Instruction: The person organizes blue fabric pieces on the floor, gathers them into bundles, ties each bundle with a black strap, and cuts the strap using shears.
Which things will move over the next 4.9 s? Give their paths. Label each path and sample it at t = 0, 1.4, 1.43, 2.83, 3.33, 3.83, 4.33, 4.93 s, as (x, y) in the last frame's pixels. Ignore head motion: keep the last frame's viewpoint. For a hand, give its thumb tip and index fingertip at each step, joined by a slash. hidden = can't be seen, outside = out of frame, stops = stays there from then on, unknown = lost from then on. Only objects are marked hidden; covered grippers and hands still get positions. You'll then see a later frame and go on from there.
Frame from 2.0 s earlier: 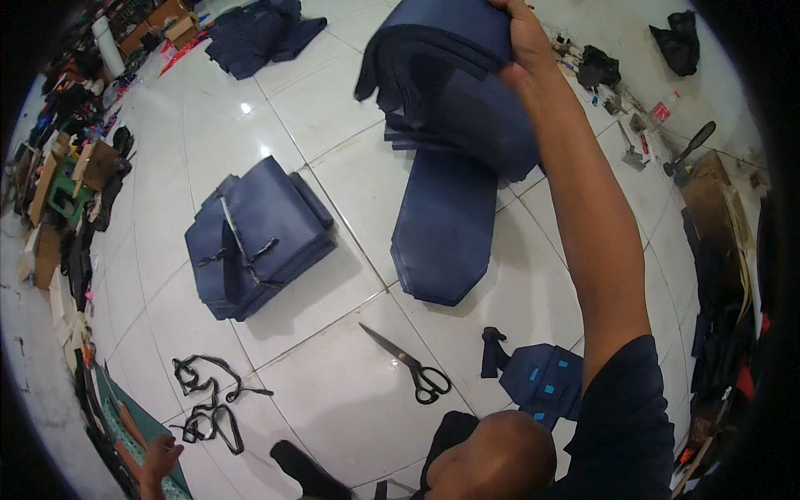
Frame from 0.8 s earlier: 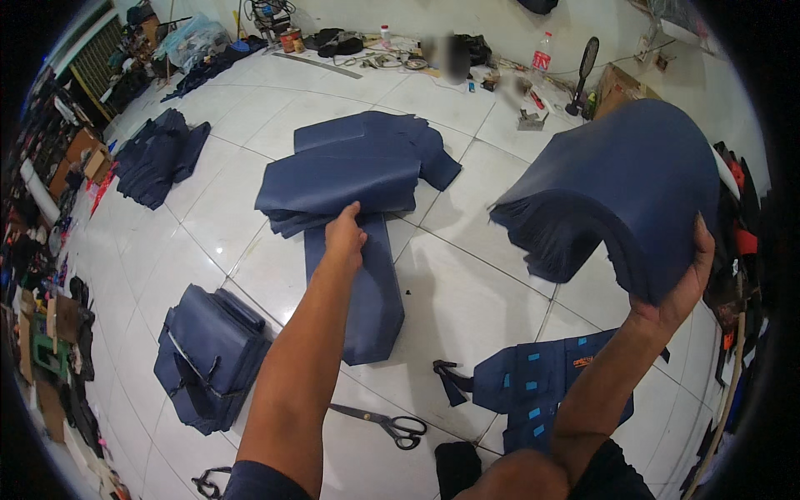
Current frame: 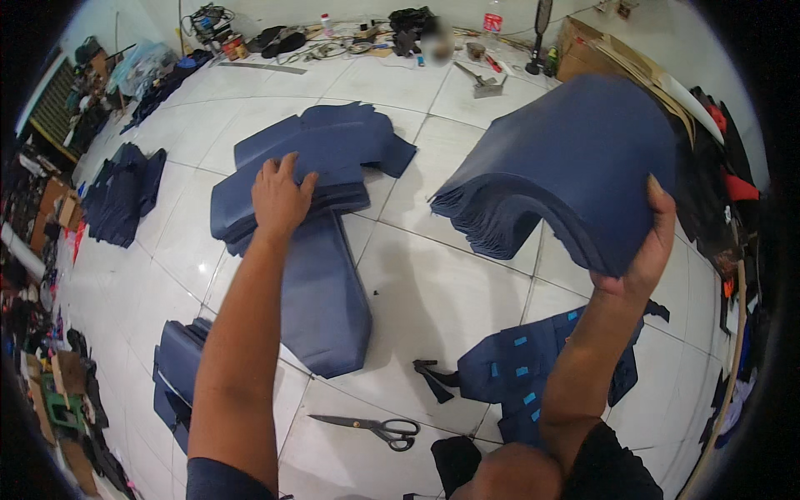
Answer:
stack of rectangular blue fabric pieces: (569, 162) (381, 198) (367, 204) (337, 452) (281, 482) outside (313, 478) (314, 477)
stack of long tapered blue fabric pieces: (294, 190) (241, 238) stops
left hand: (313, 173)/(289, 158) (196, 340)/(198, 330) (197, 358)/(199, 349) (304, 453)/(300, 452) (282, 493)/(262, 472) outside outside outside
right hand: (655, 183)/(630, 158) (491, 180)/(475, 153) (489, 180)/(465, 155) (516, 447)/(515, 364) (304, 494)/(323, 448) outside (343, 490)/(351, 465) (313, 439)/(298, 433)

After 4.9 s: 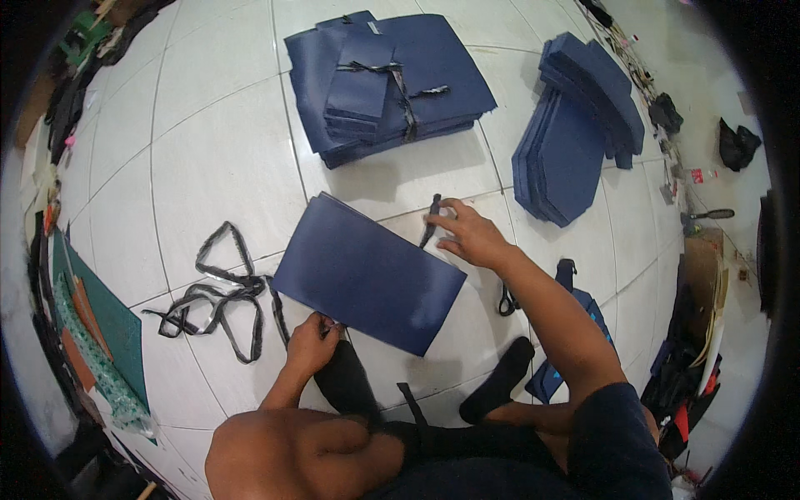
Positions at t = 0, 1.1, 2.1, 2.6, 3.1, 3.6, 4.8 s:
stack of rectangular blue fabric pieces: (370, 274) (364, 278) (400, 243) (396, 248) (398, 248) (393, 243) (396, 250)
left hand: (336, 325)/(328, 326) (337, 314)/(326, 327) (394, 255)/(387, 255) (400, 278)/(394, 286) (411, 273)/(400, 283) (399, 270)/(396, 279) (398, 284)/(390, 282)
right hand: (447, 239)/(438, 220) (413, 259)/(412, 255) (405, 288)/(410, 279) (432, 235)/(441, 219) (469, 218)/(478, 206) (409, 263)/(400, 255) (418, 262)/(426, 255)

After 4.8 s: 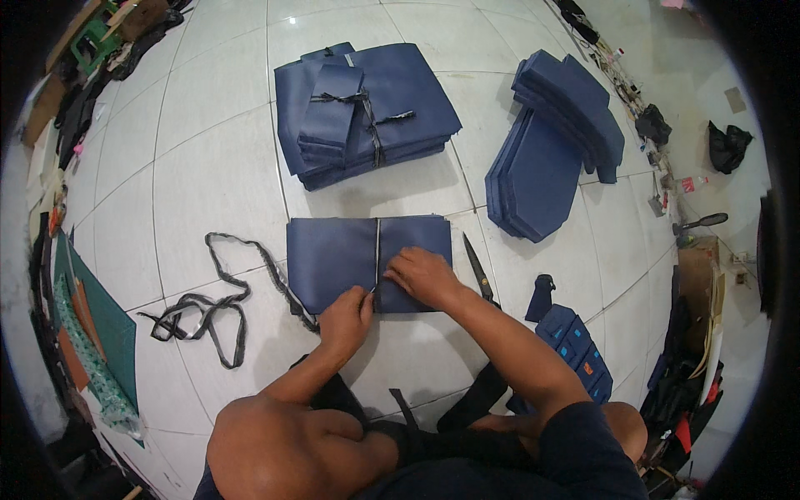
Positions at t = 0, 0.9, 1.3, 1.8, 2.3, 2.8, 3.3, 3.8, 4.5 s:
long black strap: (221, 302) (217, 303) (217, 304) (220, 301) (216, 303) (218, 301) (215, 300) (222, 302) (198, 318)
black-handled shears: (481, 278) (481, 278) (481, 278) (481, 278) (481, 278) (481, 278) (484, 286) (487, 288) (419, 281)
left hand: (371, 298)/(365, 296) (375, 284)/(376, 282) (369, 279)/(372, 280) (366, 280)/(362, 279) (368, 274)/(371, 278) (365, 285)/(358, 287) (333, 301)/(325, 300) (275, 289)/(269, 296) (259, 257)/(263, 265)
right hand: (391, 277)/(398, 271) (385, 281)/(386, 272) (379, 286)/(370, 274) (374, 285)/(374, 276) (381, 287)/(380, 276) (395, 282)/(396, 279) (470, 325)/(483, 309) (484, 329)/(497, 315) (445, 316)/(461, 290)

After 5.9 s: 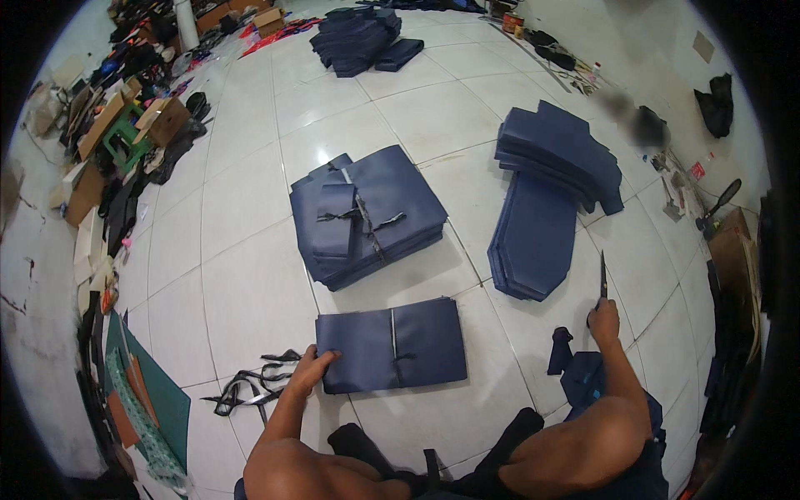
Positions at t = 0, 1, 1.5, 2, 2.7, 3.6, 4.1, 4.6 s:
stack of rectangular blue fabric pieces: (391, 346) (340, 369) (278, 276) (287, 277) stops
long black strap: (254, 385) (244, 389) (267, 384) (281, 388) (366, 344) (331, 369) stops
left hand: (342, 353)/(329, 348) (302, 367)/(304, 365) (214, 261)/(194, 246) (318, 363)/(321, 361) (331, 347)/(328, 349) (324, 343)/(312, 328) (309, 398)/(295, 389) (316, 401)/(301, 395)
right hand: (594, 313)/(601, 309) (409, 369)/(419, 368) (305, 304)/(316, 304) (321, 371)/(319, 338) (498, 348)/(503, 348) (622, 213)/(615, 225) (620, 165)/(604, 180) (617, 167)/(600, 187)

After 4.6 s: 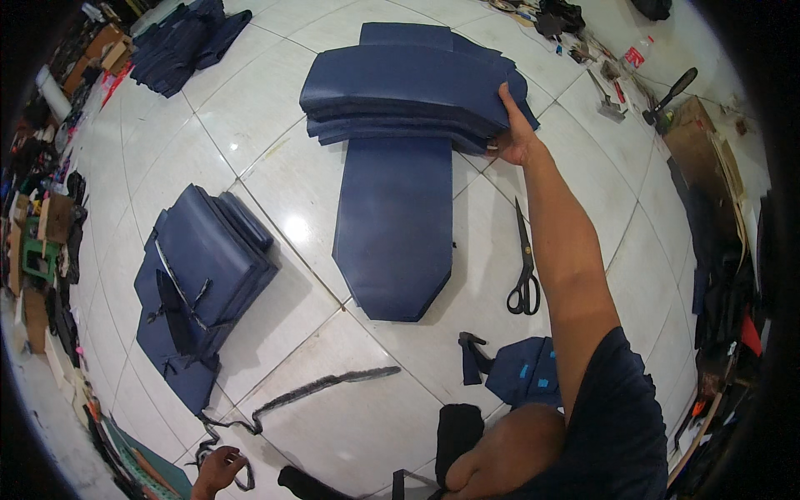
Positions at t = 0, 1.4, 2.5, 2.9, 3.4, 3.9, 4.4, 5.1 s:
stack of long tapered blue fabric pieces: (405, 95) (409, 97) (382, 221) (279, 425) (284, 424) (291, 411) stops
left hand: (245, 462)/(236, 456) (291, 71)/(303, 112) (227, 159)/(254, 151) (188, 334)/(232, 310) (243, 381)/(254, 344) (252, 348)/(266, 329) (264, 408)/(271, 394) (279, 400)/(288, 392)
right hand: (503, 82)/(490, 111) (507, 60)/(477, 89) (524, 167)/(507, 159) (484, 421)/(483, 380) (358, 461)/(381, 443) (413, 472)/(428, 461) (318, 351)/(327, 349) (323, 358)/(339, 331)

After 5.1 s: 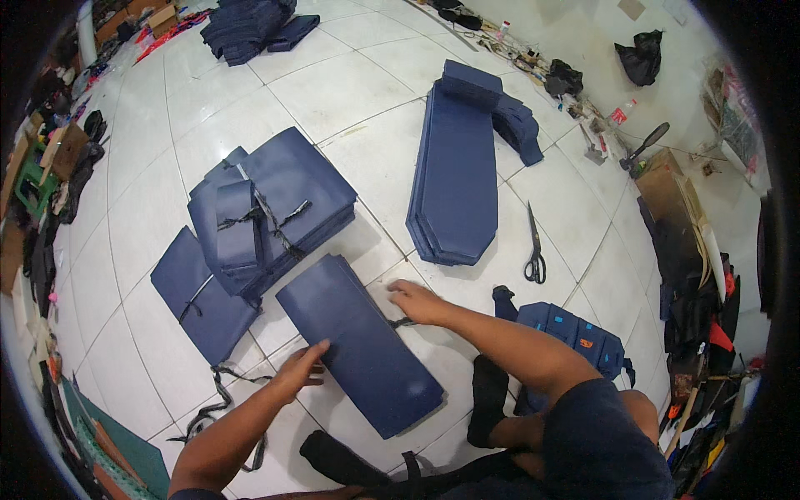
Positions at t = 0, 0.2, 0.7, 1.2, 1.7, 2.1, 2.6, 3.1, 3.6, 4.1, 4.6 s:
stack of long tapered blue fabric pieces: (359, 344) (355, 347) (355, 347) (355, 347) (347, 327) (351, 327) (355, 320) (348, 328) (356, 321) (349, 325) (348, 326)
long black strap: (228, 400) (228, 398) (229, 423) (239, 450) (267, 431) (279, 420) (284, 421) (274, 423) (277, 424) (272, 433) (271, 430)
left hand: (326, 346)/(320, 351) (300, 372)/(283, 349) (307, 387)/(307, 395) (320, 346)/(324, 357) (348, 344)/(351, 351) (358, 351)/(356, 358) (350, 355)/(355, 353) (352, 363)/(352, 373) (353, 350)/(365, 353) (355, 353)/(357, 353) (354, 355)/(349, 359)
right hand: (382, 301)/(388, 286) (422, 336)/(419, 319) (454, 312)/(458, 306) (390, 351)/(387, 345) (355, 339)/(353, 331) (341, 349)/(333, 344) (357, 354)/(349, 344) (356, 330)/(354, 322) (372, 357)/(368, 350) (356, 351)/(345, 347) (360, 353)/(352, 347)

